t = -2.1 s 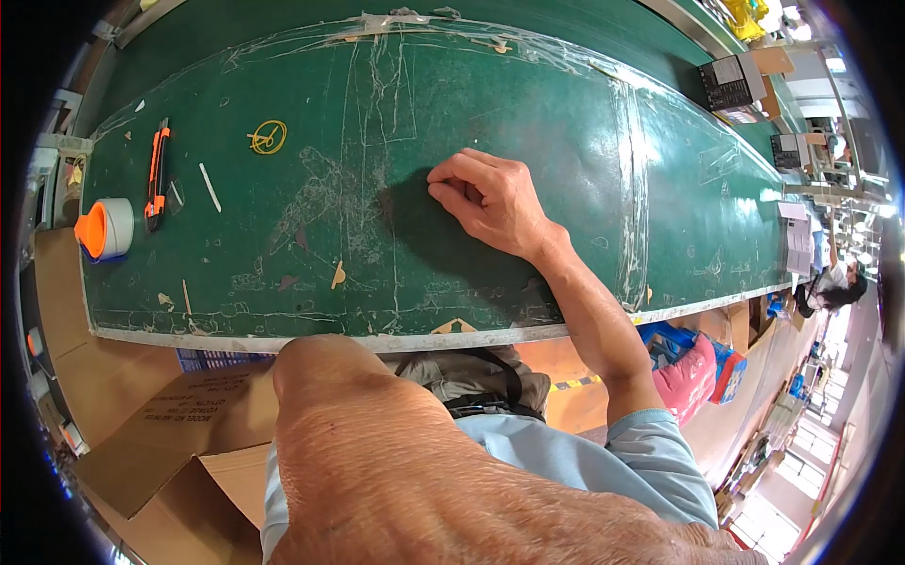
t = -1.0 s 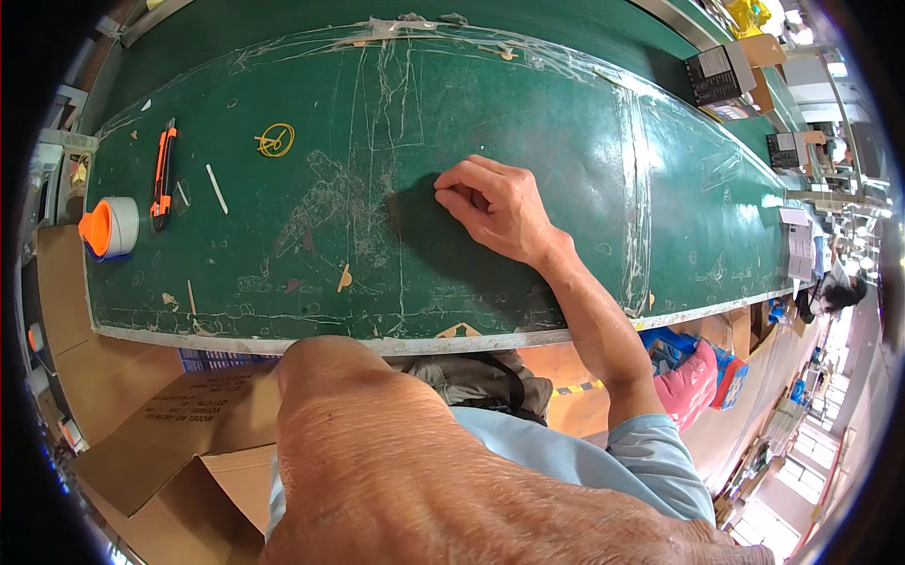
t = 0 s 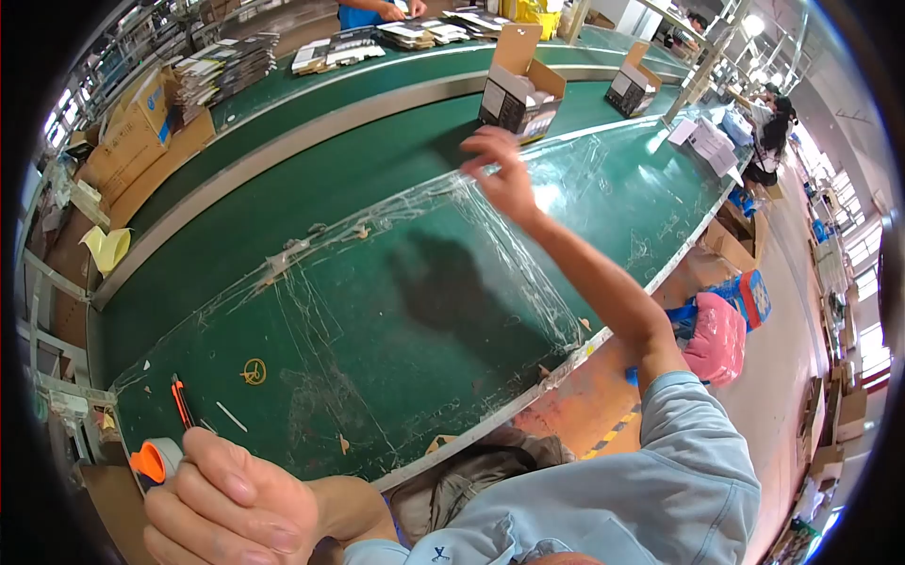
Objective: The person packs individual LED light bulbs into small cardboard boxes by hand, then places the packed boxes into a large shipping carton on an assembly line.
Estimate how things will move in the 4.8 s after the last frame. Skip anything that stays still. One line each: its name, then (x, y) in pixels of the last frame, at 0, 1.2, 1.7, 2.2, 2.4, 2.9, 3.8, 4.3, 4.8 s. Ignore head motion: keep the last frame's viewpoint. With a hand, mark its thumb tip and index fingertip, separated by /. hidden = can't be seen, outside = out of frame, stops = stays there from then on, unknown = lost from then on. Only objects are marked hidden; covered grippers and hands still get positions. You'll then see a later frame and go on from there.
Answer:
small black cardboard box of light bulbs: (519, 106) (349, 332) (351, 322) (350, 332) (347, 329) (349, 322) (345, 329) (352, 328) (351, 315)
left hand: outside (274, 384)/(269, 342) (273, 363)/(264, 325) (311, 356)/(263, 320) (310, 366)/(291, 338) (338, 432)/(317, 427) (353, 421)/(292, 399) (369, 413)/(341, 400) (383, 397)/(346, 391)
right hand: (466, 170)/(464, 146) (408, 395)/(358, 359) (336, 318)/(330, 266) (341, 331)/(328, 274) (362, 320)/(338, 296) (386, 404)/(332, 341) (386, 389)/(320, 362) (408, 389)/(357, 382) (404, 411)/(379, 396)

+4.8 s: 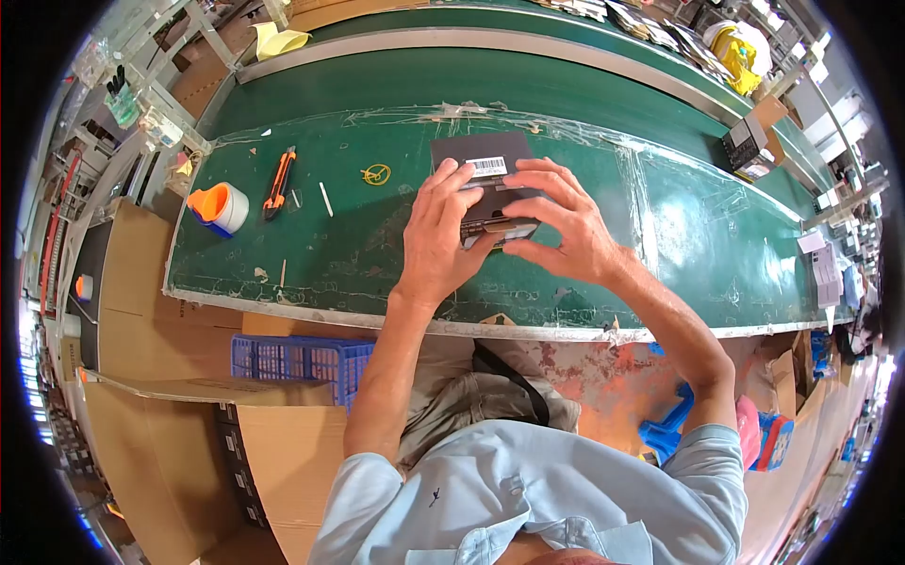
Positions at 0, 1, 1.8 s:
right hand: (511, 245)/(506, 212) (499, 229)/(506, 219) (499, 235)/(492, 223)

